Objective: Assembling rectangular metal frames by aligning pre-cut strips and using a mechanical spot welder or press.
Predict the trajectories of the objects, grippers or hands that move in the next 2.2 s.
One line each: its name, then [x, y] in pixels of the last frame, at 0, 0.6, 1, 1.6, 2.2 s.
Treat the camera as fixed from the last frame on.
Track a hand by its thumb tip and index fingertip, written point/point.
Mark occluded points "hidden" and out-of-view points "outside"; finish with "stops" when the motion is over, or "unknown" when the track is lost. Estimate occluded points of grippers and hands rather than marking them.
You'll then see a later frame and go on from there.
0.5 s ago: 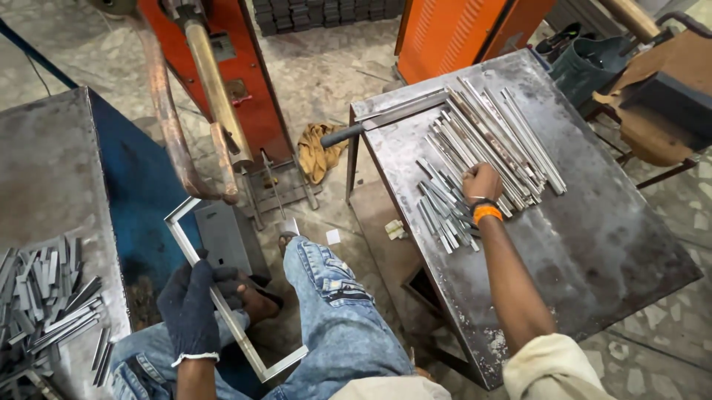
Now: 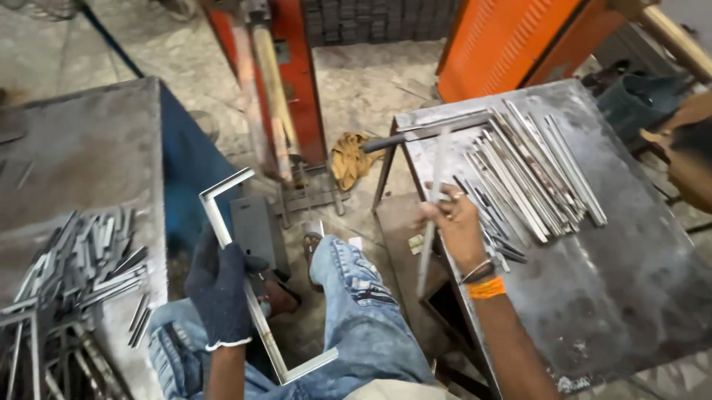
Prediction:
U-shaped metal frame piece: [246, 291] [251, 308] [254, 304] [251, 293] [380, 182]
long metal strip: [432, 213] [312, 280] [311, 278] [309, 271] [359, 132]
left hand: [230, 250]/[216, 224] [238, 261]/[223, 230] [244, 257]/[229, 225] [244, 250]/[232, 222] [342, 238]/[324, 213]
right hand: [427, 209]/[432, 189] [297, 266]/[299, 215] [296, 262]/[296, 212] [296, 259]/[297, 212] [332, 170]/[321, 145]

